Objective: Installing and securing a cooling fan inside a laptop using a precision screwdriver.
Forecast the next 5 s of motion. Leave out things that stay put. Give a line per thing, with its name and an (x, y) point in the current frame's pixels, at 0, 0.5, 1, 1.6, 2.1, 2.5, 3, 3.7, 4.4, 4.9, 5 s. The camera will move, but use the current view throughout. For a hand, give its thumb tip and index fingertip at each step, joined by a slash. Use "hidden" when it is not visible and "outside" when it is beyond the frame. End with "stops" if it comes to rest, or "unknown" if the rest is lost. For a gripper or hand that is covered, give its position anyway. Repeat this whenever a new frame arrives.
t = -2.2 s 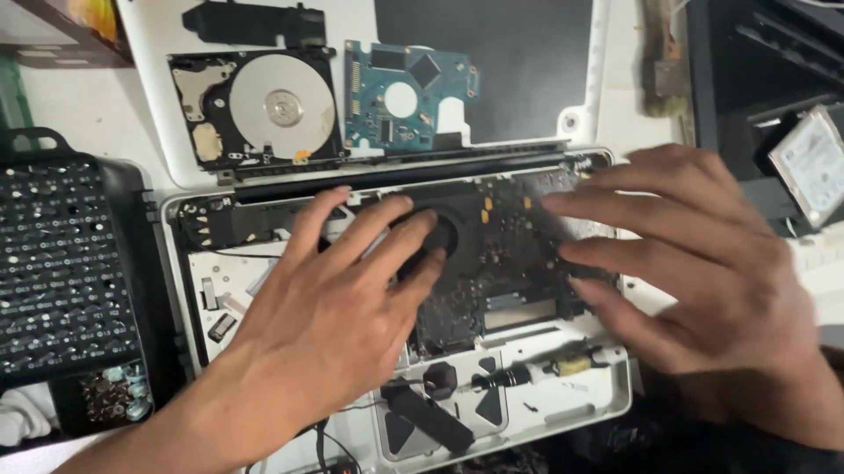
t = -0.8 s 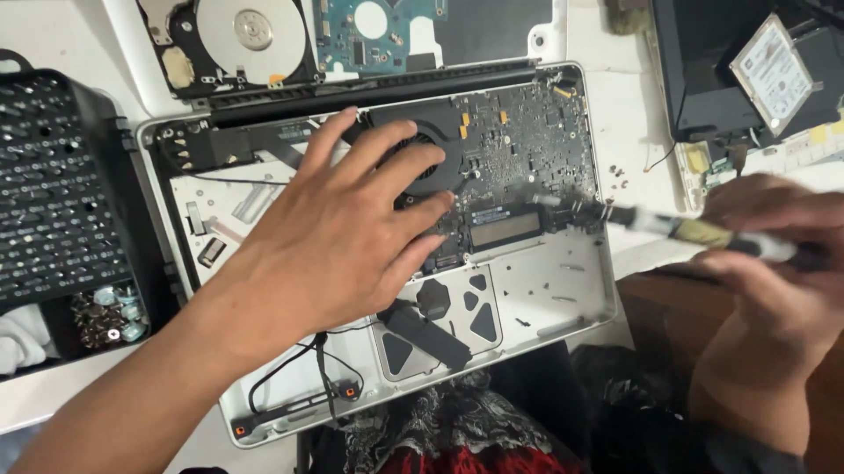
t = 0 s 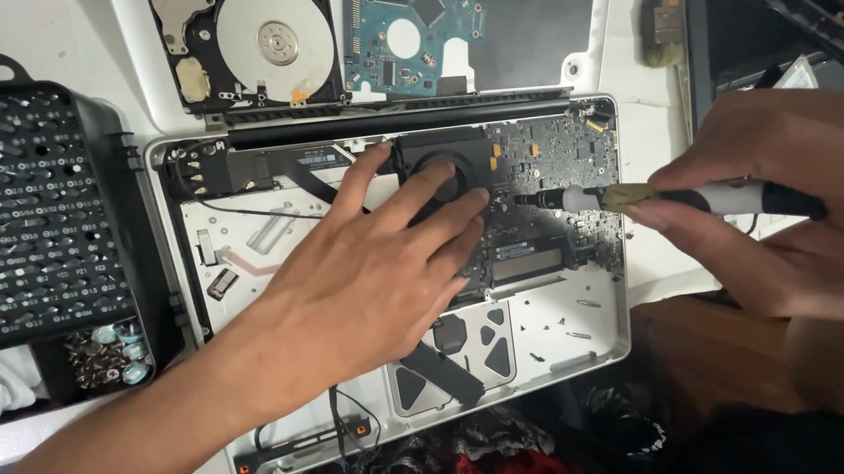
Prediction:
precision screwdriver with yellowish tape: (629, 198) (615, 202) (589, 205) (576, 222) (562, 221) (582, 213) (581, 221) (609, 224) (597, 223) (587, 220) (584, 218)
right hand: (632, 220)/(654, 172) (610, 222)/(639, 196) (581, 244)/(628, 185) (582, 234)/(579, 212) (558, 245)/(574, 214) (553, 268)/(598, 202) (575, 244)/(611, 227) (579, 256)/(611, 180) (557, 260)/(608, 176) (569, 237)/(601, 181) (579, 233)/(592, 184)

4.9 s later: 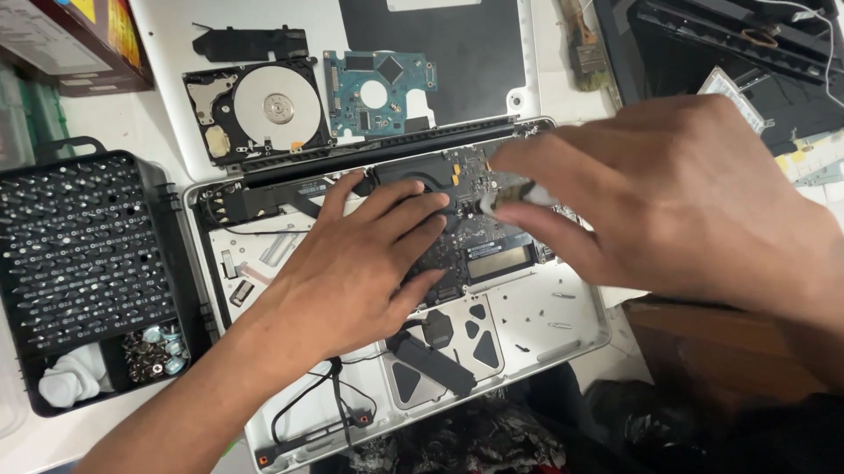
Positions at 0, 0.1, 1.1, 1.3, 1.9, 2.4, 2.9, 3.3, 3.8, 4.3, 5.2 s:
precision screwdriver with yellowish tape: (509, 196) (506, 194) (507, 202) (531, 212) (655, 308) (633, 286) (647, 292) (626, 301) (570, 342) (621, 300) (502, 213)
small screw: hidden hidden hidden hidden (557, 301) (494, 294) (482, 302) (473, 294) (474, 282) (475, 272) (406, 232)
left hand: (441, 281)/(441, 224) (442, 283)/(441, 224) (444, 280)/(442, 223) (443, 282)/(444, 219) (446, 273)/(451, 216) (483, 285)/(486, 286) (475, 281)/(458, 292) (471, 275)/(446, 291) (464, 270)/(430, 285) (468, 292)/(443, 224) (378, 281)/(384, 257)
right hand: (499, 210)/(513, 167) (506, 207)/(504, 168) (555, 182)/(561, 209) (539, 206)/(558, 222) (649, 316)/(687, 319) (637, 293)/(687, 279) (656, 300)/(706, 283) (621, 308)/(684, 296) (569, 368)/(592, 340) (626, 311)/(637, 273) (504, 240)/(535, 192)

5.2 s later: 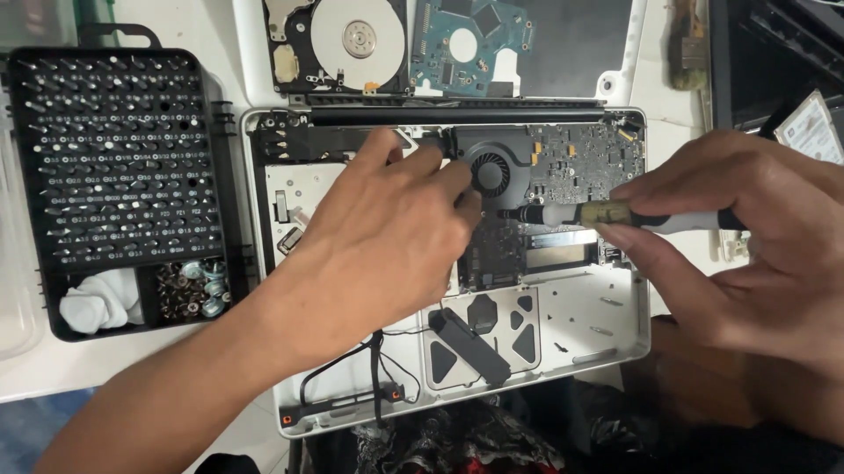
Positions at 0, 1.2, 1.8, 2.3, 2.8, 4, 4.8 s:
precision screwdriver with yellowish tape: (605, 213) (569, 218) (567, 217) (561, 227) (561, 210) (559, 219) (555, 221)
left hand: (428, 257)/(439, 233) (437, 263)/(423, 262) (438, 282)/(426, 272) (447, 273)/(422, 267) (441, 256)/(442, 242) (469, 241)/(459, 206) (478, 240)/(462, 178)
right hand: (598, 242)/(655, 197) (558, 236)/(596, 207) (559, 242)/(592, 207) (550, 251)/(567, 218) (537, 240)/(582, 168) (528, 265)/(577, 189) (559, 254)/(570, 206)

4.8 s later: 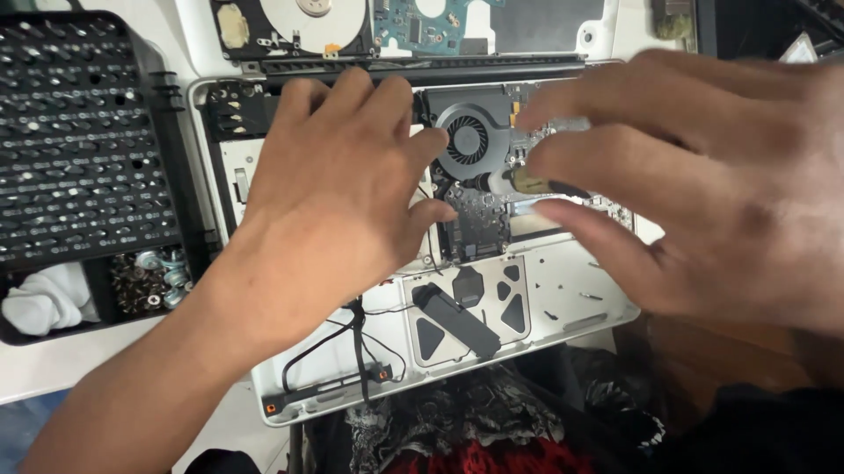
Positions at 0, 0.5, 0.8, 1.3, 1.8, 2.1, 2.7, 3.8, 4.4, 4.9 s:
precision screwdriver with yellowish tape: (530, 182) (527, 174) (524, 177) (525, 176) (521, 164) (518, 170) (524, 175) (556, 170) (587, 164) (563, 190)
left hand: (453, 211)/(433, 145) (452, 213)/(429, 127) (448, 219)/(429, 130) (449, 219)/(429, 129) (451, 219)/(427, 129) (448, 221)/(427, 129) (448, 219)/(432, 128) (377, 235)/(402, 175) (380, 227)/(394, 187) (378, 233)/(406, 175)
right hand: (538, 218)/(546, 164) (516, 204)/(549, 161) (519, 212)/(542, 151) (512, 215)/(551, 157) (497, 183)/(542, 141) (495, 193)/(549, 142) (491, 195)/(562, 183) (578, 344)/(553, 202) (598, 200)/(610, 144) (572, 226)/(587, 187)

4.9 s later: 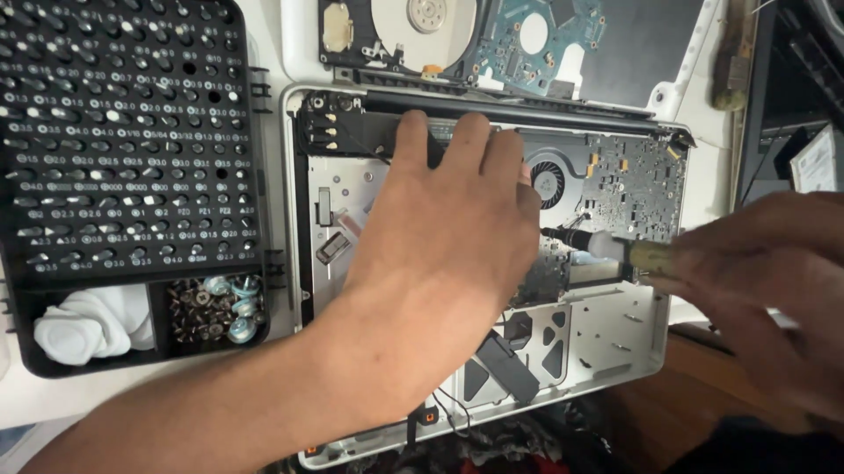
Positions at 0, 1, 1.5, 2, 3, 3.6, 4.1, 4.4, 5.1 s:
precision screwdriver with yellowish tape: (655, 258) hidden hidden hidden (714, 363) (706, 380) (702, 427) (692, 422) (699, 413)
left hand: (455, 268)/(489, 212) (525, 266)/(513, 162) (529, 265)/(517, 165) (529, 272)/(537, 192) (507, 279)/(509, 233) (517, 272)/(518, 217) (533, 284)/(498, 264) (542, 283)/(501, 276) (575, 358)/(582, 327)

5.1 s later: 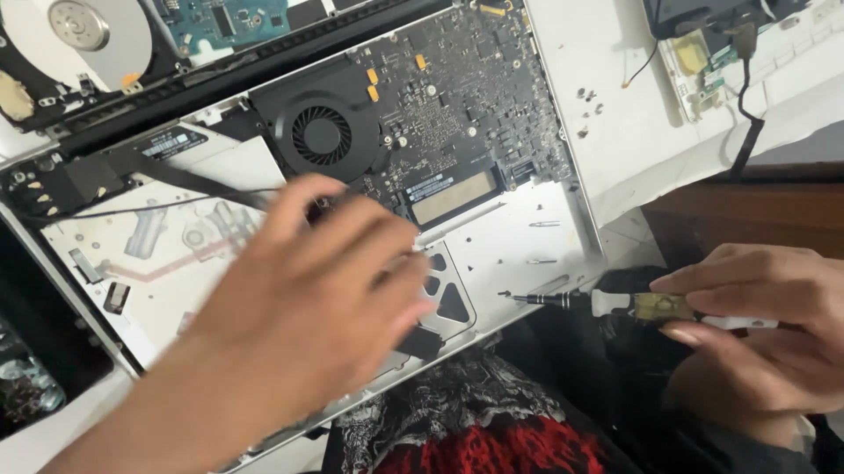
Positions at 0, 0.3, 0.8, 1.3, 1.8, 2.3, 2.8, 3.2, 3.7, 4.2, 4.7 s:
precision screwdriver with yellowish tape: (665, 307) (679, 299) (664, 282) (671, 273) (677, 287) (669, 305) (660, 369) (634, 236) (688, 202) (673, 223) (701, 222)
left hand: (424, 306)/(427, 269) (455, 305)/(472, 292) (474, 307)/(482, 294) (473, 278)/(480, 285) (474, 275)/(494, 267) (469, 290)/(471, 295) (466, 309)/(452, 356) (377, 214)/(361, 263) (353, 208)/(356, 212) (327, 207)/(338, 239) (317, 200)/(326, 231)
right hand: (674, 337)/(685, 305) (685, 321)/(724, 293) (667, 297)/(705, 280) (672, 285)/(711, 270) (675, 303)/(722, 282) (670, 330)/(706, 302) (636, 400)/(663, 363) (628, 266)/(701, 235) (686, 207)/(796, 204) (665, 237)/(771, 229) (703, 224)/(825, 209)

